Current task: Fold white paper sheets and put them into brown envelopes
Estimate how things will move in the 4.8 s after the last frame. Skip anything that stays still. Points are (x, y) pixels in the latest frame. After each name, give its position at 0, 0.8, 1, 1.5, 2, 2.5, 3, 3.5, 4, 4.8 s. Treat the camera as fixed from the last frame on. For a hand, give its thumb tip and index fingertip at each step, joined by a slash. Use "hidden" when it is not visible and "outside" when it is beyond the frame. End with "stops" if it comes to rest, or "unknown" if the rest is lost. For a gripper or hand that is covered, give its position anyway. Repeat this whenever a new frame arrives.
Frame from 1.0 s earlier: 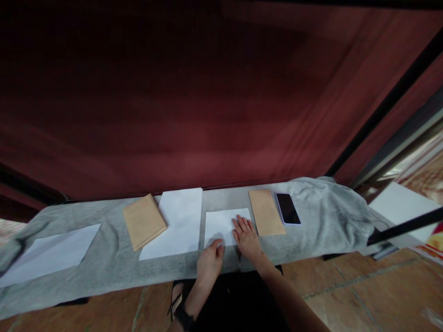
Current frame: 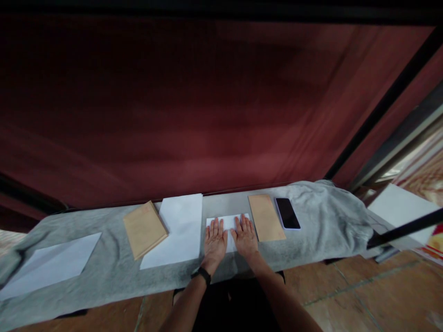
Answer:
left hand: (223, 234)/(221, 222) (226, 239)/(227, 226) (224, 237)/(223, 224) (237, 233)/(235, 221) (225, 235)/(219, 223) (224, 236)/(220, 223) (230, 237)/(220, 223) (232, 241)/(226, 226) (233, 261)/(237, 246) (234, 253)/(235, 239)
right hand: (233, 231)/(237, 219) (231, 236)/(230, 226) (237, 244)/(236, 231) (240, 248)/(239, 235) (240, 248)/(240, 234) (230, 231)/(230, 220) (236, 235)/(242, 220) (240, 251)/(242, 235) (240, 251)/(240, 235) (239, 264)/(234, 250)

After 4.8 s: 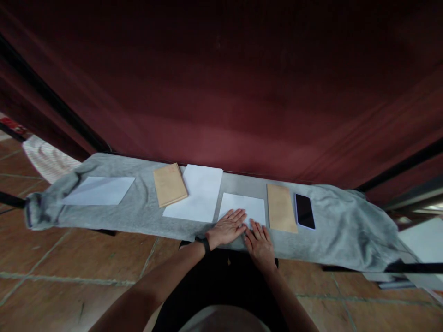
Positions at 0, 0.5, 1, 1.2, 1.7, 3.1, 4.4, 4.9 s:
folded white paper sheet: (242, 210) (243, 210) (243, 210) (241, 211) (243, 211) (248, 207) (247, 223) (247, 221)
left hand: (244, 228)/(247, 217) (247, 212)/(248, 202) (242, 236)/(247, 222) (239, 241)/(240, 222) (228, 214)/(222, 205) (241, 230)/(247, 228) (249, 230)/(253, 221) (240, 213)/(243, 203)
right hand: (247, 238)/(244, 226) (247, 238)/(243, 226) (247, 239)/(244, 227) (247, 239)/(247, 226) (248, 240)/(251, 225) (269, 225)/(258, 220) unknown

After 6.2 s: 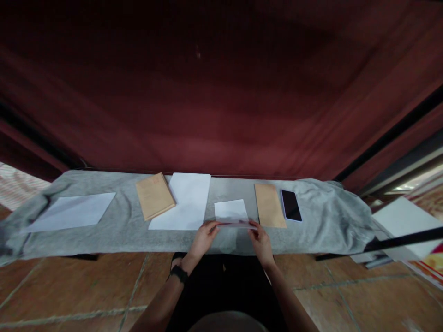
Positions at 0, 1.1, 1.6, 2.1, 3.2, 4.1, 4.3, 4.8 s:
left hand: (218, 228)/(223, 226) (217, 219)/(214, 210) (225, 226)/(228, 218) (225, 227)/(230, 219) (237, 253)/(231, 225) (233, 245)/(228, 223) (228, 232)/(222, 217) (227, 216)/(222, 204)

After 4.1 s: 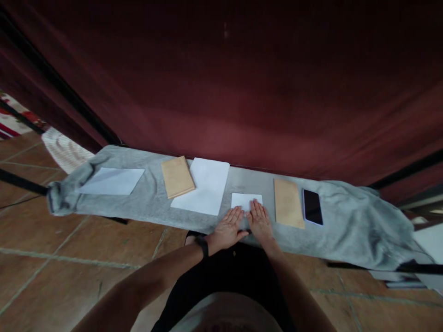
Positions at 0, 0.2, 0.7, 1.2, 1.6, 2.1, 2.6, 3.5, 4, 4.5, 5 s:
left hand: (246, 234)/(244, 213) (243, 221)/(238, 206) (243, 206)/(239, 194) (241, 206)/(238, 193) (239, 205)/(233, 193) (236, 205)/(233, 194) unknown
right hand: (249, 215)/(252, 203) (252, 214)/(256, 202) (253, 212)/(255, 201) (252, 204)/(253, 194) (256, 201)/(261, 193) (249, 215)/(257, 203) (247, 217)/(255, 204) (266, 209)/(266, 207) (264, 215)/(262, 210) (254, 207)/(255, 199) (255, 225)/(258, 215)

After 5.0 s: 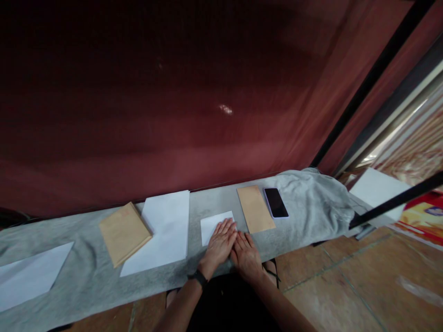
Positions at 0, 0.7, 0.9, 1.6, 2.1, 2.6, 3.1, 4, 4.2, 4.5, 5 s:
left hand: (232, 234)/(233, 222) (223, 226)/(217, 214) (215, 231)/(206, 219) (212, 235)/(203, 222) (232, 233)/(230, 220) (226, 233)/(215, 219) (220, 235)/(212, 221) (222, 236)/(212, 221) (221, 235)/(211, 222) (214, 235)/(205, 224) (232, 229)/(227, 217)
right hand: (231, 250)/(230, 236) (230, 249)/(231, 234) (231, 249)/(232, 234) (225, 230)/(226, 217) (232, 237)/(228, 225) (233, 239)/(229, 227) (224, 231)/(222, 222) (230, 241)/(229, 226) (232, 246)/(232, 230) stops

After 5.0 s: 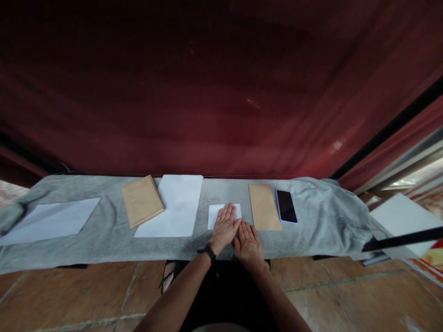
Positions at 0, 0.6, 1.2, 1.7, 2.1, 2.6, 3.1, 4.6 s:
left hand: (238, 221)/(234, 208) (226, 222)/(222, 209) (227, 223)/(226, 210) (227, 223)/(223, 209) (235, 221)/(235, 212) (235, 218)/(233, 207) (222, 220)/(215, 207) (220, 224)/(215, 210)
right hand: (237, 238)/(238, 224) (236, 239)/(238, 224) (232, 217)/(233, 207) (232, 229)/(233, 217) (234, 235)/(235, 222) stops

